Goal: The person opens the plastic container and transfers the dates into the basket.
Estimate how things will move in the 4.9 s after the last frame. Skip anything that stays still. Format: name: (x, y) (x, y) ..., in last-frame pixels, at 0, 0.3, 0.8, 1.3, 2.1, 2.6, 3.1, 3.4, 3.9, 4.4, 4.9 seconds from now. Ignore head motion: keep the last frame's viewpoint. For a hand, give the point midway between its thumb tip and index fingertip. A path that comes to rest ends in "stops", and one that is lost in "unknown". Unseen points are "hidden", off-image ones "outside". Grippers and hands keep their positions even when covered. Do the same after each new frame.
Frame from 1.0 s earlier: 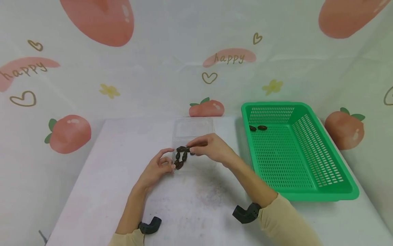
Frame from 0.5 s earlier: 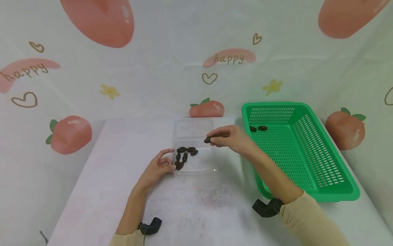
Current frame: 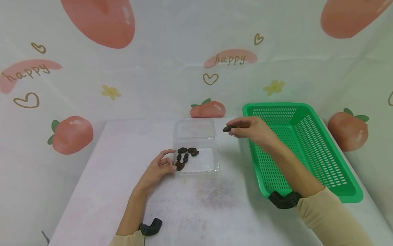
dark brown date: (227, 128) (236, 125) (253, 120) (265, 118) (275, 121) (274, 126) stops
right hand: (228, 129) (237, 125) (256, 120) (268, 117) (278, 120) (276, 124) (278, 126) (281, 124) (275, 115) (263, 114) (253, 117)

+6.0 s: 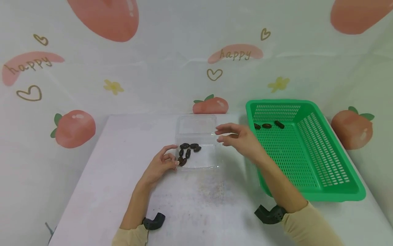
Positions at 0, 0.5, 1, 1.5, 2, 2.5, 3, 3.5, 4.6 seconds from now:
dark brown date: (197, 149) (197, 149) (197, 149) (198, 149) (194, 151) (191, 156) (190, 157) (188, 153) (204, 131)
right hand: (216, 134) (202, 144) (197, 146) (196, 147) (195, 152) (192, 157) (189, 160) (187, 155) (204, 133)

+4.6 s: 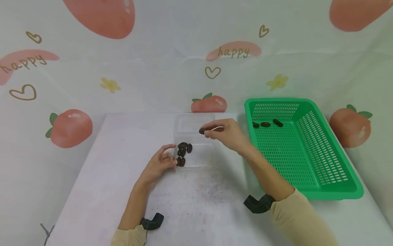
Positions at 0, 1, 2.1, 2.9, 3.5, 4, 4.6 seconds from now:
dark brown date: (203, 131) (248, 114) (257, 124) (257, 133) stops
right hand: (202, 132) (248, 113) (260, 123) (258, 131) (260, 129) (263, 119) (253, 117)

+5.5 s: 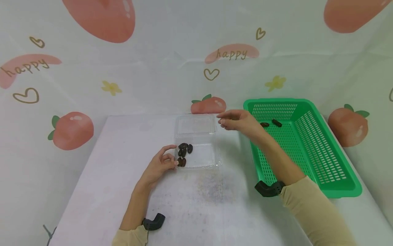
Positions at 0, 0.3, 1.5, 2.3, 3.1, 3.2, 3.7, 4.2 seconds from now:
right hand: (219, 120) (206, 124) (188, 140) (191, 146) (186, 154) (186, 154) (186, 153) (187, 145)

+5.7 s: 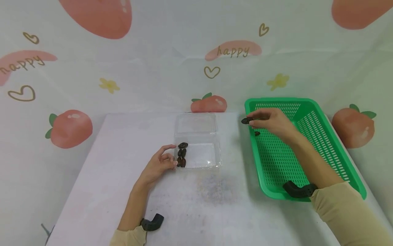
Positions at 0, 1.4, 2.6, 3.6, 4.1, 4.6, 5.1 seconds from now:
dark brown date: (246, 121) (267, 128) (266, 133) stops
right hand: (248, 120) (270, 128) (272, 127) (258, 113) (233, 114) (210, 118) (189, 120)

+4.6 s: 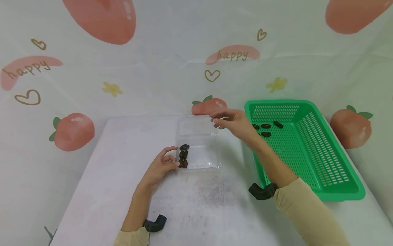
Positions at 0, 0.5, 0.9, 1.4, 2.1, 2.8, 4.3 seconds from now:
dark brown date: (185, 154) (185, 154) (185, 154) (185, 154) (185, 154) (187, 155) (195, 141)
right hand: (211, 119) (191, 122) (184, 131) (185, 142) (186, 151) (184, 158) (194, 143)

